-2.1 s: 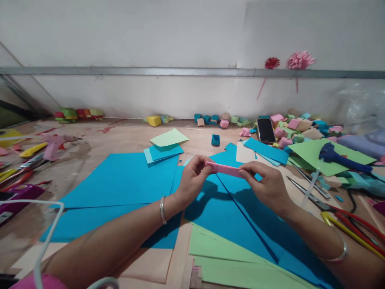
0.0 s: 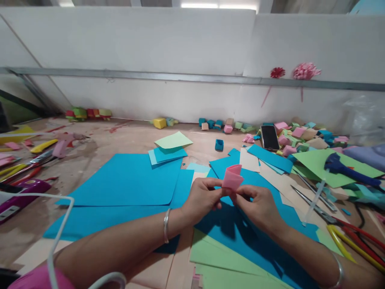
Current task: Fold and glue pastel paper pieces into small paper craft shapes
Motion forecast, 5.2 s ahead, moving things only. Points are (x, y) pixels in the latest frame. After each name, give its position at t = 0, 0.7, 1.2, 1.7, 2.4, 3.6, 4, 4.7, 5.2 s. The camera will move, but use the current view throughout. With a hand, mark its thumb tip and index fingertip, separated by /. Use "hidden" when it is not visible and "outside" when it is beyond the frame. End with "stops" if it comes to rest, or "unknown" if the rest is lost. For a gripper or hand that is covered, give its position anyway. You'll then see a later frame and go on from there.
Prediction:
pink folded paper: (232, 178) (239, 198) (236, 197) (231, 193) (230, 191) (233, 191) (231, 191) (234, 189) (235, 189)
left hand: (235, 190)/(233, 190) (234, 209)/(235, 210) (230, 205)/(231, 208) (222, 196)/(225, 201) (233, 217)/(226, 198) (237, 231)/(229, 194) (236, 237)/(226, 197) (236, 237)/(228, 198) (233, 213)/(223, 199)
right hand: (231, 193)/(235, 205) (244, 181)/(244, 188) (244, 180)/(249, 189) (240, 182)/(244, 184) (240, 185)/(241, 190) (250, 196)/(244, 194) (250, 197)/(240, 186) (259, 193)/(254, 190) (256, 179)/(248, 168)

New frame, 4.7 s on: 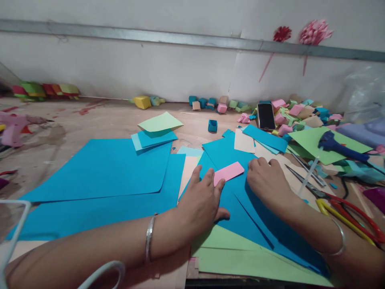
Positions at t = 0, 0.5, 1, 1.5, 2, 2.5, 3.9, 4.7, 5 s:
pink folded paper: (228, 173) (229, 172) (224, 166) (225, 169) (223, 172) (225, 173) (228, 184) (228, 184) (215, 165)
left hand: (230, 218)/(222, 181) (227, 196)/(217, 183) (219, 172)/(216, 162) (211, 169)/(217, 161) (225, 182)/(223, 158) (225, 168)/(223, 163) (233, 183)/(225, 168) (232, 184)/(231, 174) (219, 165)/(217, 160)
right hand: (254, 174)/(248, 172) (251, 161)/(242, 150) (235, 163)/(236, 149) (238, 161)/(236, 149) (230, 171)/(227, 153) (237, 169)/(233, 149) (231, 174)/(229, 157) (230, 173)/(234, 149) (240, 168)/(228, 152)

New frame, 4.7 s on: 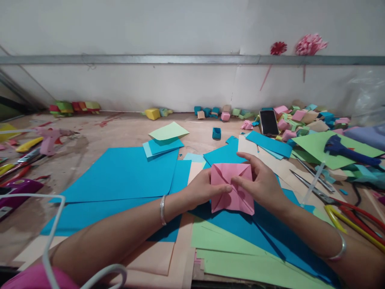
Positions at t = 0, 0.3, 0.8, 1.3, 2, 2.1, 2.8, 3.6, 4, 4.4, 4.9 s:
pink folded paper: (232, 187) (218, 169) (217, 170) (219, 174) (219, 172) (221, 172) (223, 163) (223, 167) (222, 168) (224, 171) (222, 172)
left hand: (235, 187)/(234, 178) (223, 169)/(220, 165) (222, 170)/(219, 162) (223, 175)/(221, 168) (223, 178)/(222, 165) (224, 180)/(223, 165) (216, 159)/(220, 159) (223, 182)/(224, 183) (221, 178)/(221, 180) (217, 172)/(218, 176) (215, 170)/(215, 166)
right hand: (233, 177)/(237, 154) (242, 172)/(230, 156) (232, 181)/(229, 181) (231, 181)/(228, 182) (238, 177)/(231, 173) (237, 178)/(230, 176) (238, 167)/(238, 169) (236, 174)/(229, 174) (231, 181)/(228, 182) (231, 172)/(231, 177) (231, 173)/(233, 175)

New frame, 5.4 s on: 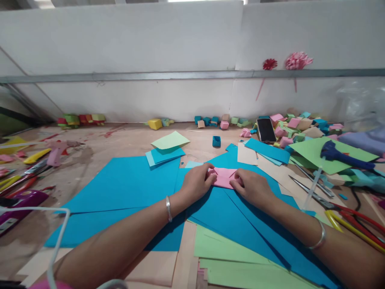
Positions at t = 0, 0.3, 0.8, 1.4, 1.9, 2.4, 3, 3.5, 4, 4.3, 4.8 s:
pink folded paper: (224, 178) (223, 178) (224, 179) (222, 184) (218, 184) (216, 171) (222, 181) (227, 189) (230, 186) (228, 187) (229, 177)
left hand: (214, 175)/(214, 169) (214, 177)/(216, 167) (215, 181)/(217, 174) (206, 181)/(214, 179) (203, 179)/(212, 179) (227, 174)/(228, 171) (221, 184)/(228, 176) (225, 193)/(231, 187) (231, 188)/(230, 187) (234, 193)/(232, 188) (230, 195)/(232, 197)
right hand: (233, 179)/(236, 180) (232, 180)/(229, 167) (233, 180)/(230, 175) (235, 178)/(231, 184) (228, 191)/(225, 186) (233, 186)/(225, 176) (239, 183)/(231, 179) (236, 192)/(233, 192) (238, 190)/(233, 192) (240, 192)/(234, 196) (241, 198)/(236, 197)

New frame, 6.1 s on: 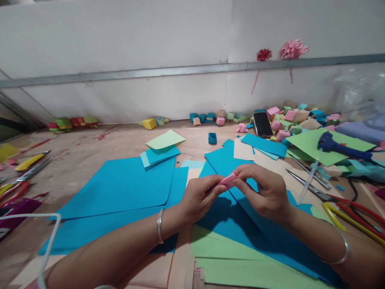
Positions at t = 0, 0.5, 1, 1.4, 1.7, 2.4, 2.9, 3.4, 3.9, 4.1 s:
pink folded paper: (228, 181) (231, 184) (217, 171) (211, 173) (218, 183) (223, 187) (225, 188) (225, 178) (225, 180) (222, 174)
left hand: (228, 187)/(230, 185) (228, 188)/(229, 189) (213, 167)/(208, 162) (225, 184)/(222, 185) (221, 187)/(220, 191) (222, 192)/(226, 191) (227, 195)/(228, 198) (229, 194)/(230, 191) (227, 194)/(227, 191) (219, 180)/(213, 173)
right hand: (238, 180)/(237, 186) (236, 179)/(235, 183) (235, 181)/(236, 186) (226, 188)/(228, 193) (228, 189)/(226, 181) (230, 190)/(230, 191) (232, 190)/(235, 192) (235, 171)/(240, 176) (236, 171)/(238, 165) (235, 173)/(235, 175)

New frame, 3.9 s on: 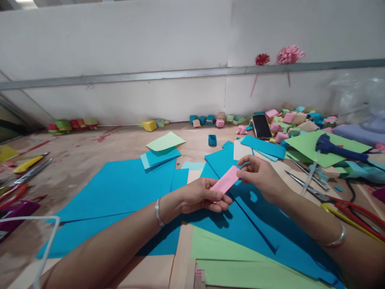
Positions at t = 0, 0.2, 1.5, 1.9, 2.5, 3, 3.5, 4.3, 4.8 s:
left hand: (227, 195)/(228, 192) (220, 181)/(214, 175) (217, 180)/(215, 179) (217, 183)/(215, 186) (218, 190)/(224, 192) (220, 194)/(219, 197) (213, 196)/(212, 203) (228, 215)/(213, 206) (218, 188)/(215, 189)
right hand: (236, 172)/(238, 166) (235, 175)/(235, 177) (237, 173)/(231, 176) unknown

